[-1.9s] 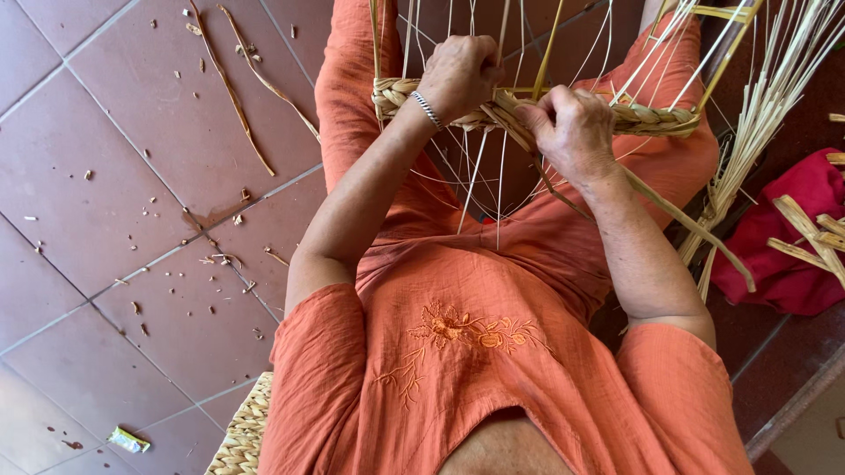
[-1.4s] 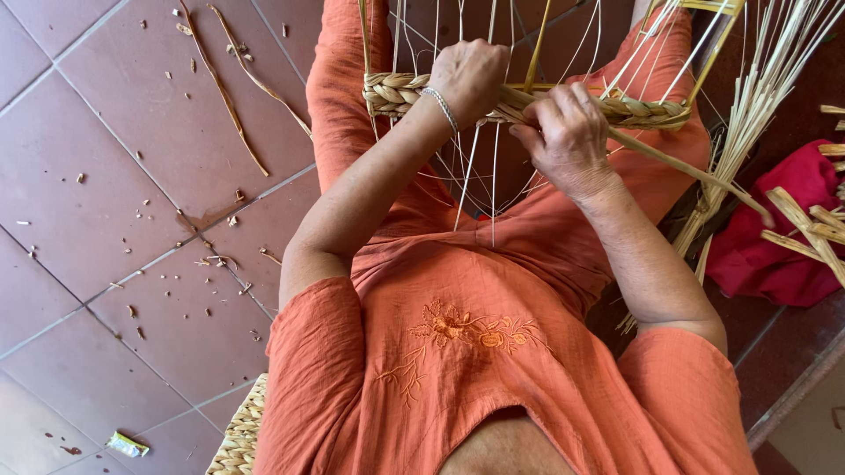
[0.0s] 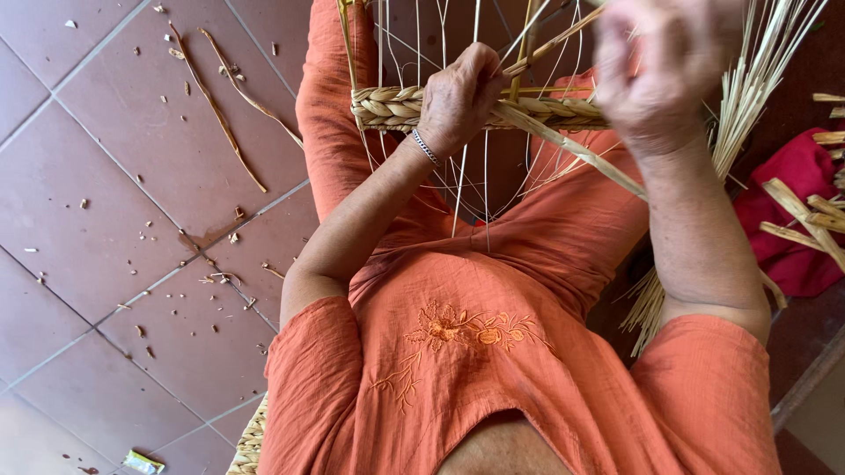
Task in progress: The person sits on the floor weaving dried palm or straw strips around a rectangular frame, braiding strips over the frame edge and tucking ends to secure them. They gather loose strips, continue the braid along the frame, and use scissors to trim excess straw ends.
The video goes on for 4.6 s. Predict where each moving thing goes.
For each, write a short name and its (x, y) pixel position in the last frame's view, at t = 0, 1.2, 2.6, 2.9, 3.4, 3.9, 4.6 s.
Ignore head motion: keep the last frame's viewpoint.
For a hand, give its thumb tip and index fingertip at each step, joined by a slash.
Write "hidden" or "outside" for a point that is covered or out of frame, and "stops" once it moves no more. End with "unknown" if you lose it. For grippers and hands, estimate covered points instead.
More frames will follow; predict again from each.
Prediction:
yellow rectangular frame with braided straw: (508, 108) (508, 116) (507, 123) (532, 122) (538, 120) (529, 119) (529, 109)
pale thick straw strip: (581, 152) (695, 238) (589, 192) (697, 243) (686, 234) (686, 236) (559, 43)
long golden straw strip: hidden hidden (838, 209) (732, 183) (721, 158) (726, 154) (762, 147)
left hand: (500, 73)/(487, 71) (494, 70)/(486, 81) (445, 103)/(450, 90) (486, 91)/(491, 63) (497, 106)/(496, 102) (498, 77)/(496, 52) (512, 77)/(510, 67)
right hand: (608, 12)/(614, 5) (520, 104)/(549, 107) (710, 120)/(704, 128) (566, 108)/(572, 115) (519, 103)/(534, 107) (521, 104)/(533, 103) (600, 42)/(592, 43)

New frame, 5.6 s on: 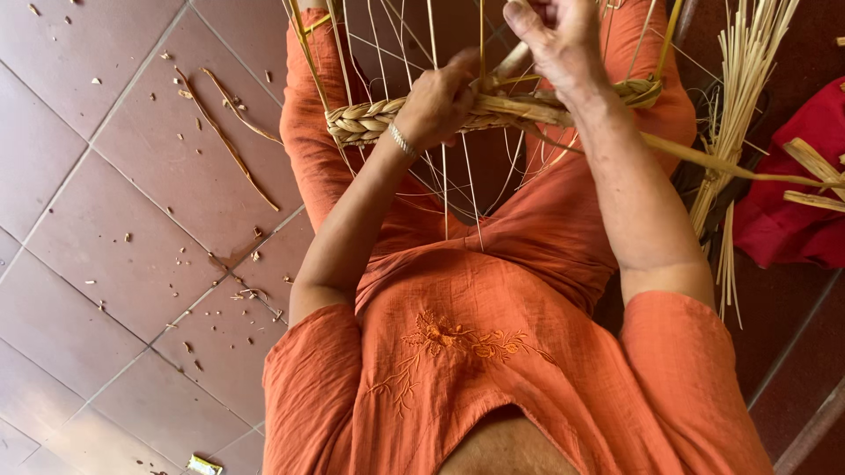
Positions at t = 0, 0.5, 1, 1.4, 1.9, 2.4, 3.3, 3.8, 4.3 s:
pale thick straw strip: (515, 58) (540, 51) (602, 53) (670, 133) (711, 123) (571, 142) (609, 188) (611, 186) (573, 159)
long golden straw strip: (693, 156) (704, 218) (704, 218) (704, 218) (709, 176) (738, 68) (730, 40) (628, 80) (755, 86)
left hand: (463, 84)/(476, 83) (312, 59)/(315, 50) (314, 53)/(325, 53) (356, 61)/(339, 47) (501, 78)/(505, 78) (506, 97)/(507, 94) (508, 96)/(517, 63) (498, 71)/(501, 61) (497, 87)/(492, 83)
right hand: (510, 9)/(517, 18) (577, 79)/(571, 96) (628, 86)/(602, 120) (620, 141)/(608, 120) (564, 124)/(567, 126) (576, 68)/(583, 76) (564, 79)/(599, 62) (622, 109)/(649, 93) (596, 97)/(608, 81)

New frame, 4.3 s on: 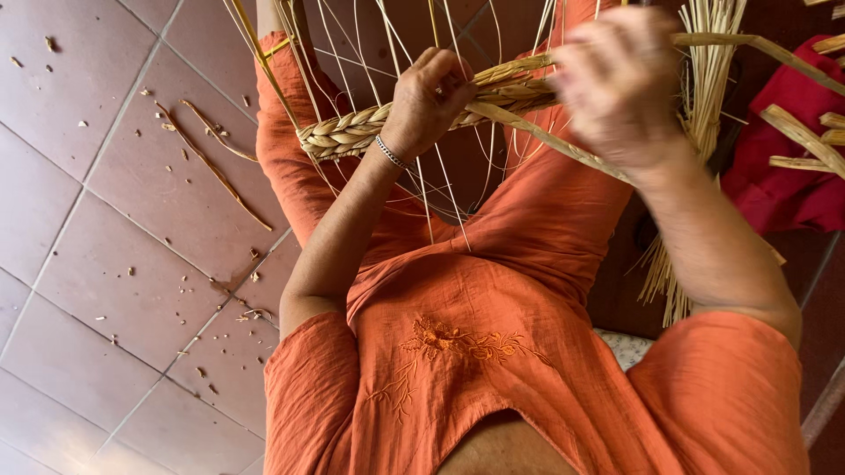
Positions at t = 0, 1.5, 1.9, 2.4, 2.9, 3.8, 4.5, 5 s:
pale thick straw strip: (554, 142) (509, 23) (468, 18) (652, 9) (714, 63) hidden hidden (732, 92)
long golden straw strip: (713, 40) (707, 94) (715, 129) (715, 129) (715, 129) (638, 114) (690, 61) (526, 20)
left hand: (468, 78)/(463, 75) (481, 74)/(478, 65) (471, 63)/(455, 43) (506, 76)/(499, 68) (494, 80)/(482, 78) (257, 102)/(248, 91) (503, 98)/(511, 75) (490, 63)/(483, 31)
right hand: (569, 76)/(578, 57) (518, 48)/(533, 25) (511, 56)/(504, 53) (535, 38)/(518, 16) (511, 78)/(546, 66) (557, 75)/(559, 78) (567, 83)/(573, 79) (541, 63)/(538, 58)

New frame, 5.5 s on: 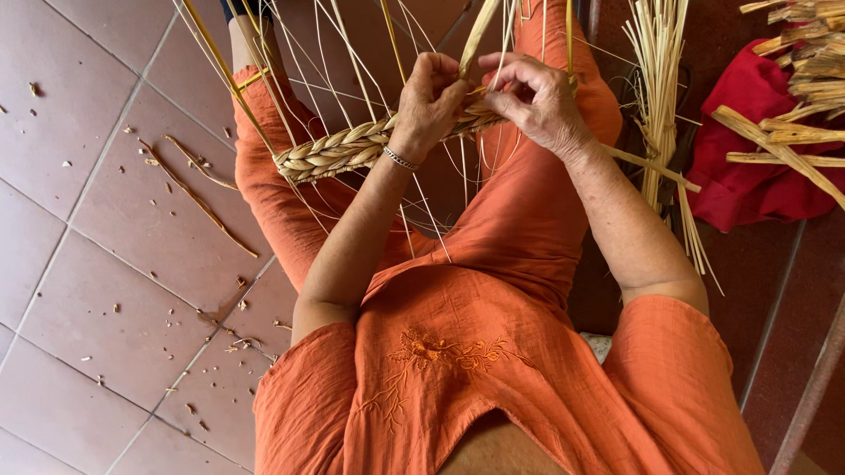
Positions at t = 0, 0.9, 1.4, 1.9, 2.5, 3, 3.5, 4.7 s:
pale thick straw strip: (647, 164) (649, 154) (528, 141) (641, 183) (487, 36) (529, 36) (664, 37) (722, 97)
long golden straw strip: (478, 33) (563, 34) (653, 94) (648, 88) (676, 77) (691, 78) (700, 70) (741, 133)
left hand: (465, 80)/(453, 69) (483, 96)/(470, 91) (479, 80)/(460, 38) (482, 97)/(497, 89) (481, 82)/(473, 75) (491, 78)/(486, 71) (495, 99)/(489, 98) (497, 94)/(508, 64)
right hand: (491, 94)/(496, 92) (509, 81)/(514, 84) (540, 101)/(543, 89) (544, 140)/(552, 122) (504, 69)/(507, 52) (508, 88)/(503, 83) (511, 78)/(546, 64) (578, 102)/(587, 102)

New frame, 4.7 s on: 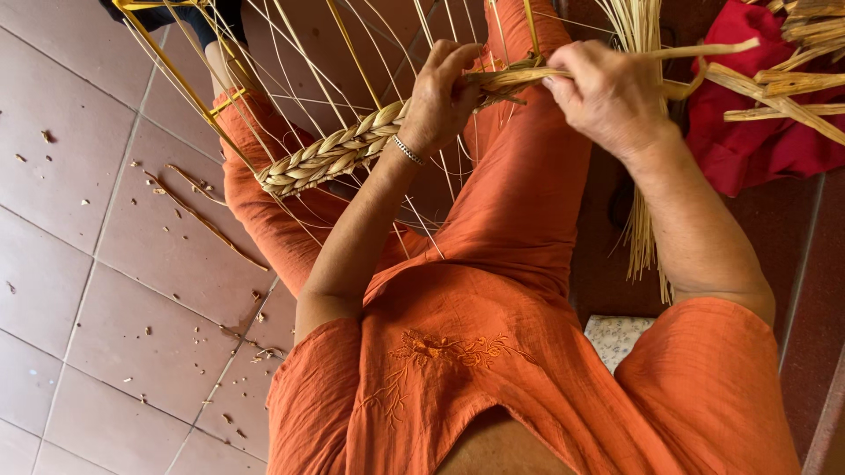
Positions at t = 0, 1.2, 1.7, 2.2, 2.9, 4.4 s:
pale thick straw strip: (687, 51) (610, 118) (627, 104) (606, 111) (606, 111) (574, 33)
long golden straw strip: (673, 90) (544, 15) (615, 35) (559, 35) (629, 32) (648, 40)
left hand: (473, 80)/(479, 47) (488, 62)/(480, 42) (483, 31)/(480, 28) (484, 48)/(463, 33) (475, 49)/(470, 47) (506, 68)/(503, 47)

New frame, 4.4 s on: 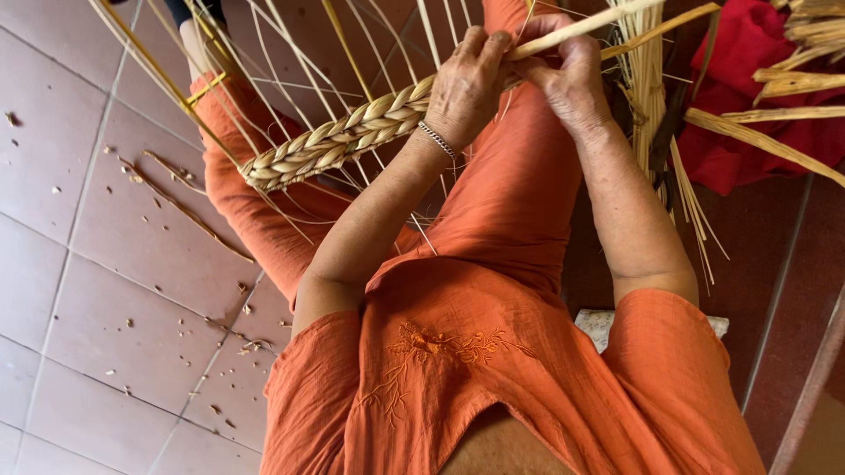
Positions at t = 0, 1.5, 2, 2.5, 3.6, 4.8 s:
yellow rectangular frame with braided straw: (383, 116) (400, 125) (398, 121) (386, 118) (412, 134) (412, 134)
pale thick straw strip: (581, 26) (581, 40) (575, 23) (657, 17) (589, 51) (589, 51)
long golden straw strip: (654, 33) (737, 134) (761, 139) (790, 145) (831, 193) (831, 193)
tied bundle of thin straws: (647, 106) (647, 106) (647, 106) (647, 106) (647, 106) (747, 221)
left hand: (505, 57)/(503, 35) (495, 40)/(468, 22) (523, 53)/(509, 48) (514, 45)/(524, 25) (454, 151)/(460, 142) (664, 138)/(672, 115)
right hand: (516, 57)/(521, 35) (576, 93)/(592, 91) unknown

